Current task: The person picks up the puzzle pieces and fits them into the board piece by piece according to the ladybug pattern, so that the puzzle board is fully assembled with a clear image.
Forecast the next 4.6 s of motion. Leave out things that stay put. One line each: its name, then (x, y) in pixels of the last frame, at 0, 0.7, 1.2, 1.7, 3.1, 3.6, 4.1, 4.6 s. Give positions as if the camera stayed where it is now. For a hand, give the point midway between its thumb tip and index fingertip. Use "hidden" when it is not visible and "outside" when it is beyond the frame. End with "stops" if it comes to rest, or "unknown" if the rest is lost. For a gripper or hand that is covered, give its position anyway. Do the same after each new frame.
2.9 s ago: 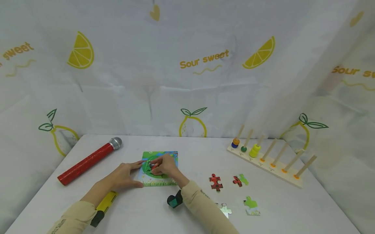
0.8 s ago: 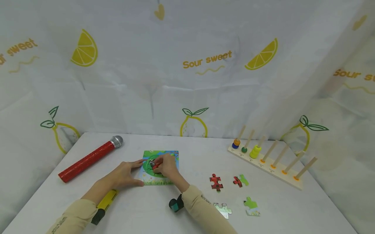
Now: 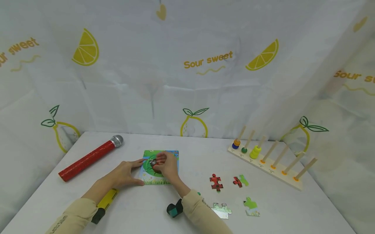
right hand: (159, 163) (156, 165) (157, 163) (160, 165) (172, 160) (195, 164) (218, 171) (224, 182)

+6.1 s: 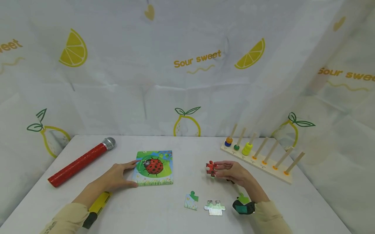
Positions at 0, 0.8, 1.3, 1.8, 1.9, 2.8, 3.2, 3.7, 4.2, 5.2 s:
red black-spotted puzzle piece: (212, 168) (197, 166) (186, 166) (176, 165) (174, 164) (157, 164) stops
right hand: (220, 169) (206, 166) (195, 165) (185, 164) (182, 164) (163, 166) stops

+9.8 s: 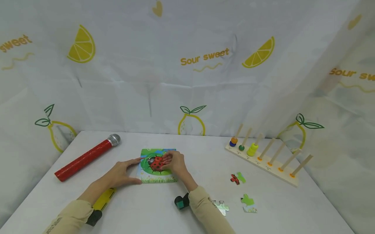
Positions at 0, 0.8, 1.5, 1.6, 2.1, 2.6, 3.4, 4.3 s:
right hand: (165, 164) (166, 165) (203, 157) (210, 157) (238, 162) (247, 174) (247, 177) (250, 175)

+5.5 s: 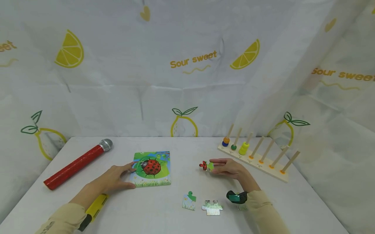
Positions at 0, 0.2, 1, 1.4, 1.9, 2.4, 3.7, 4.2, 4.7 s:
red and light green puzzle piece: (207, 166) (200, 166) (174, 165) (166, 164) (163, 165) stops
right hand: (216, 166) (210, 165) (183, 164) (175, 164) (170, 166) (168, 166) (169, 165) (169, 165) (178, 161)

